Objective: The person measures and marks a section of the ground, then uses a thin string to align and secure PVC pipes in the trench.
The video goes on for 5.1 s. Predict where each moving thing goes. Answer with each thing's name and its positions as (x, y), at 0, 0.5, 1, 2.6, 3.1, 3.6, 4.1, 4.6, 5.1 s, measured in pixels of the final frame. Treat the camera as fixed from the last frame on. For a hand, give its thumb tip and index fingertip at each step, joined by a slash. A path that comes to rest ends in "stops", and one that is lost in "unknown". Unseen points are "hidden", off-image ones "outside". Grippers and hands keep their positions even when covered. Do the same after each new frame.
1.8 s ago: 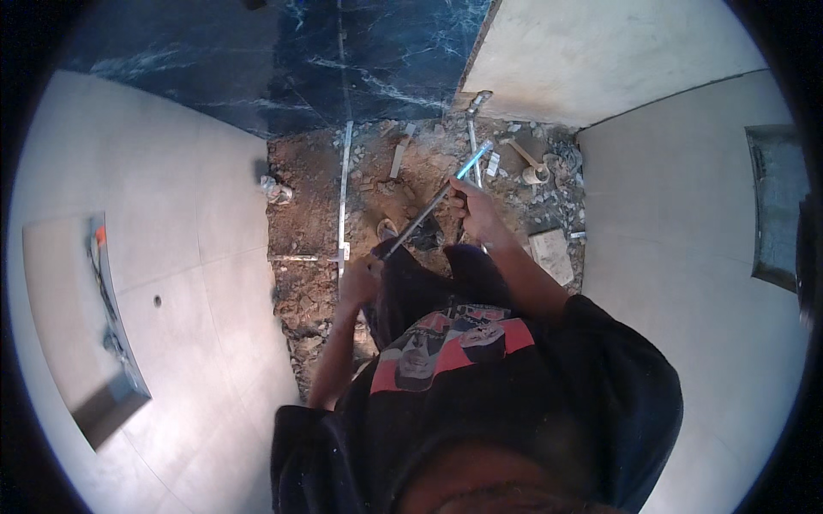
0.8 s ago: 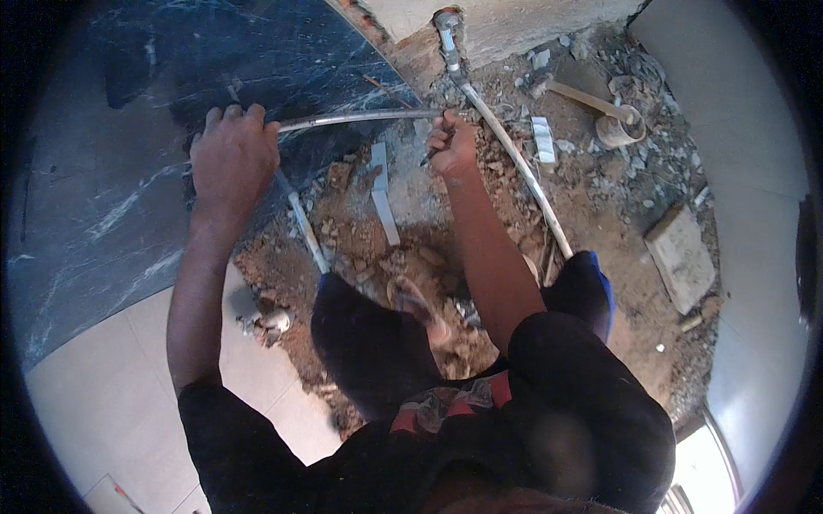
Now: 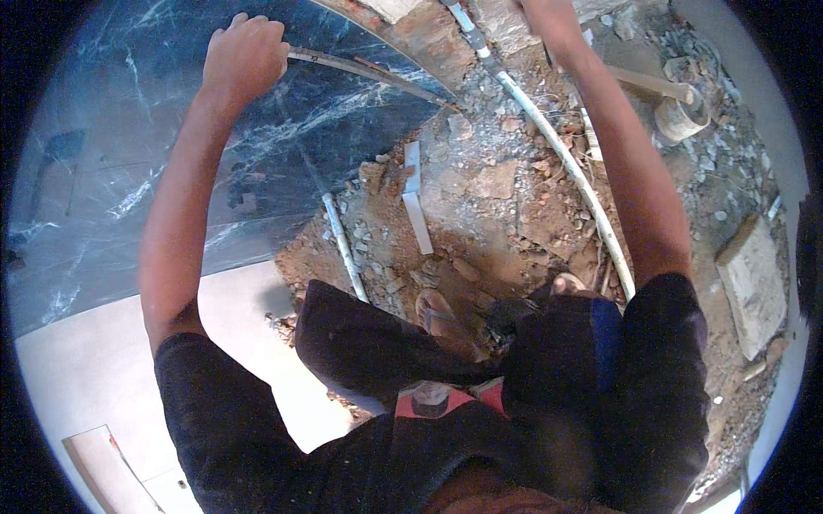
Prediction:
tape measure: (347, 66) (351, 58) (355, 58) (365, 60) stops
white marker pen: (490, 112) (507, 95) (492, 109) (479, 105) (490, 99) (503, 92) (504, 91) (513, 92) (510, 92)
left hand: (278, 43)/(267, 41) (289, 31)/(277, 25) (294, 27)/(279, 23) (302, 28)/(283, 21) (298, 24)/(284, 18) (295, 28)/(283, 23) (299, 26)/(286, 19) stops
right hand: outside/(520, 1) (501, 106)/(504, 109) (486, 118)/(492, 120) (474, 119)/(476, 120) (473, 109)/(473, 111) (484, 92)/(476, 93) (479, 103)/(476, 95) (493, 95)/(488, 91) (493, 94)/(488, 92)

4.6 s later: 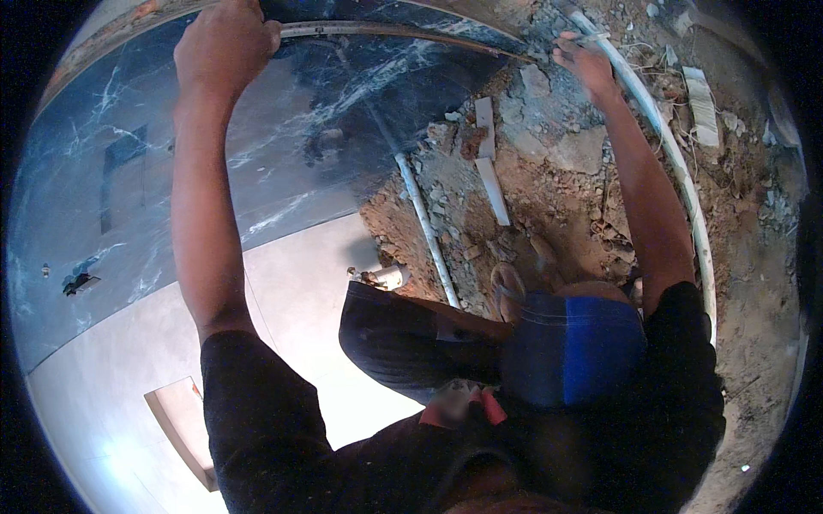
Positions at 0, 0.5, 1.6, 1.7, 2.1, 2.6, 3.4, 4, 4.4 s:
white marker pen: (590, 37) (586, 38) (562, 29) (562, 28) (555, 30) (552, 30) stops
left hand: (280, 21)/(254, 23) (273, 23)/(248, 23) (260, 31)/(244, 30) stops
right hand: (566, 41)/(558, 36) (565, 40)/(559, 36) (537, 39)/(531, 32) (537, 38)/(530, 31) (530, 43)/(524, 33) (524, 44)/(521, 33) (525, 42)/(526, 35) (514, 46)/(517, 37) (521, 42)/(521, 35)

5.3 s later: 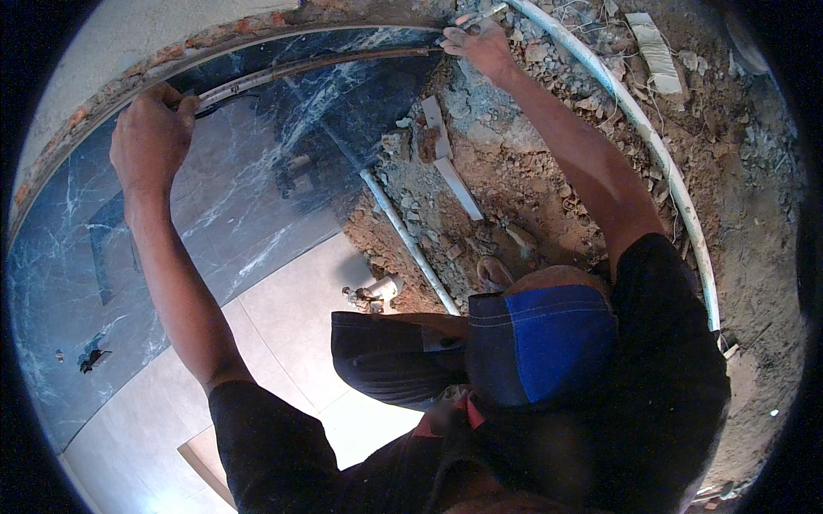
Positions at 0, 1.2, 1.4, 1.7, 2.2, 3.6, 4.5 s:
tape measure: (293, 67) (296, 67) (296, 66) (296, 68) (309, 68) hidden (259, 111)
white marker pen: (484, 15) (477, 14) (477, 14) (473, 14) (497, 28) (610, 191) (616, 202)
left hand: (186, 100)/(173, 102) (187, 100)/(173, 103) (187, 100)/(172, 103) (188, 103)/(173, 105) (191, 101)/(174, 103) (179, 89)/(167, 86) (198, 112)/(181, 110)
right hand: (453, 31)/(456, 24) (441, 34)/(454, 32) (443, 35)/(454, 33) (447, 38)/(451, 29) (467, 49)/(478, 46) (603, 218)/(614, 209) (608, 238)/(613, 228)

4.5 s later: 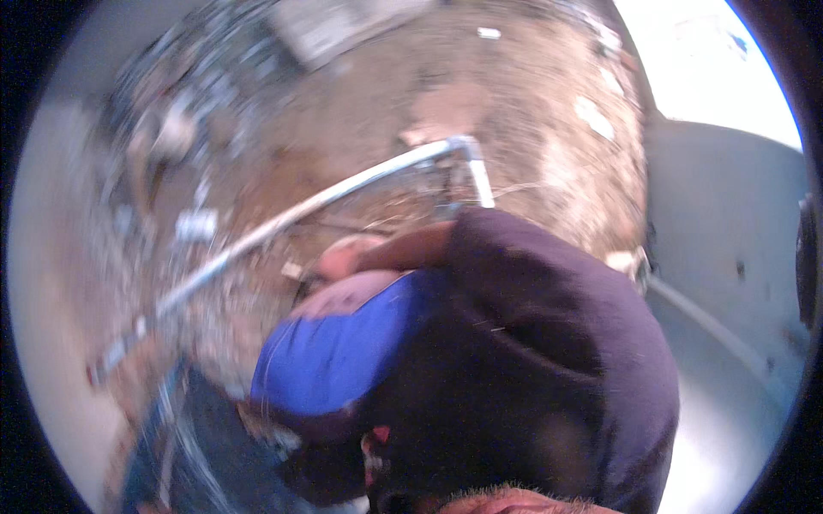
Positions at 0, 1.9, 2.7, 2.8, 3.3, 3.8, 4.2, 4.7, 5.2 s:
tape measure: (167, 469) hidden (318, 397) stops
white marker pen: (298, 274) (207, 288) (189, 336) (188, 337) (186, 327) (186, 336) (191, 330) (249, 362) (255, 368)
left hand: (151, 498)/(144, 505) (279, 383)/(259, 387) (317, 422)/(312, 426) (317, 422)/(312, 425) (318, 423)/(315, 425) (319, 423)/(315, 424) (314, 420)/(310, 423) (261, 373)/(252, 371) (263, 367)/(267, 372)
right hand: (325, 284)/(322, 276) (214, 315)/(214, 308) (189, 357)/(188, 351) (189, 358)/(187, 351) (184, 350)/(183, 343) (186, 356)/(185, 349) (193, 352)/(192, 345) (271, 367)/(269, 361) (231, 245)/(234, 232)

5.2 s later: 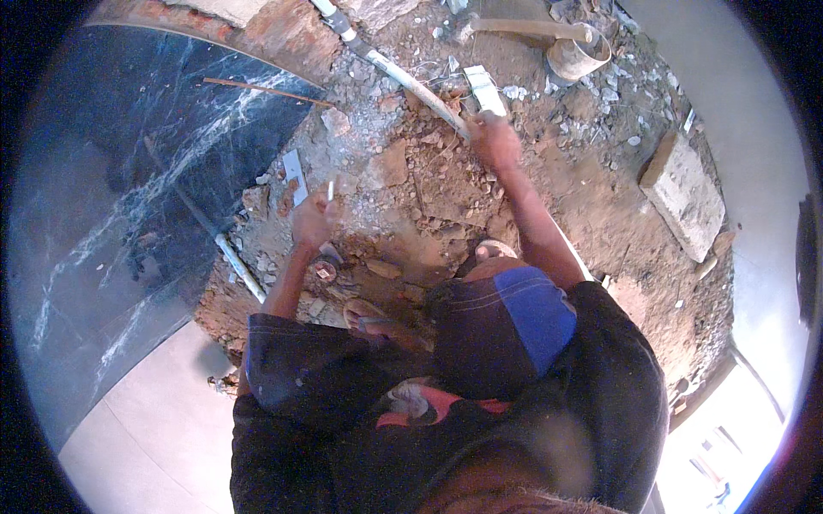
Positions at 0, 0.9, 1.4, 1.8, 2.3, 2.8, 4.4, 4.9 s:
white marker pen: (331, 194) (342, 250) stops
flat white spool of string: (485, 91) (455, 86) (455, 84) (371, 74) (261, 138) (258, 180) (381, 135) (397, 129)
left hand: (337, 204)/(330, 208) (396, 124)/(387, 104) (401, 152)/(393, 138) (362, 112)/(354, 101) (266, 126)/(275, 106) (270, 153)/(282, 146) (412, 165)/(382, 112) (398, 139)/(382, 120)
right hand: (463, 132)/(473, 130) (468, 85)/(477, 81) (470, 92)/(472, 75) (386, 91)/(393, 61) (309, 92)/(315, 88) (310, 86)/(307, 85) unknown

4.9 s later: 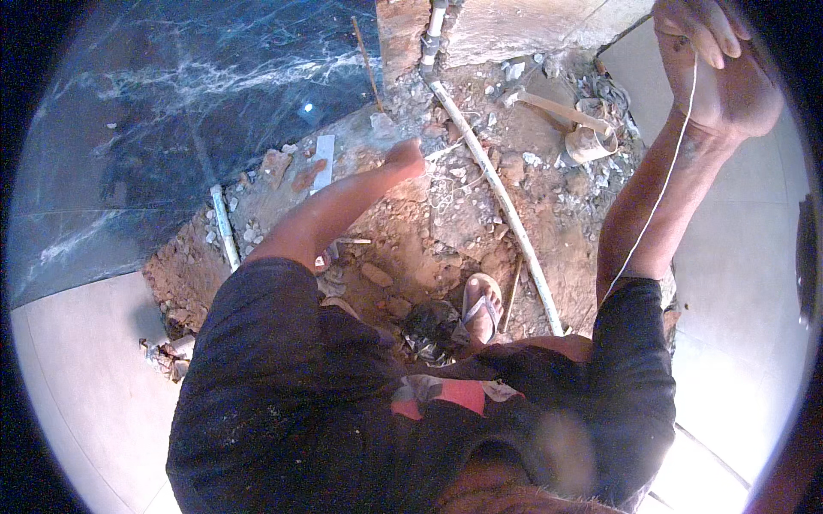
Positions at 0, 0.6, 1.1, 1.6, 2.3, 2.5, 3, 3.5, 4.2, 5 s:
flat white spool of string: (435, 154) (337, 157) (225, 209) hidden hidden hidden (209, 244) stops
left hand: (427, 165)/(418, 143) (322, 175)/(326, 171) (210, 225)/(205, 223) (313, 118)/(310, 89) (330, 14)/(323, 16) (350, 10)/(341, 13) (360, 80)/(356, 83) (369, 103)/(365, 107) (374, 119)/(373, 121) (370, 313)/(378, 309)

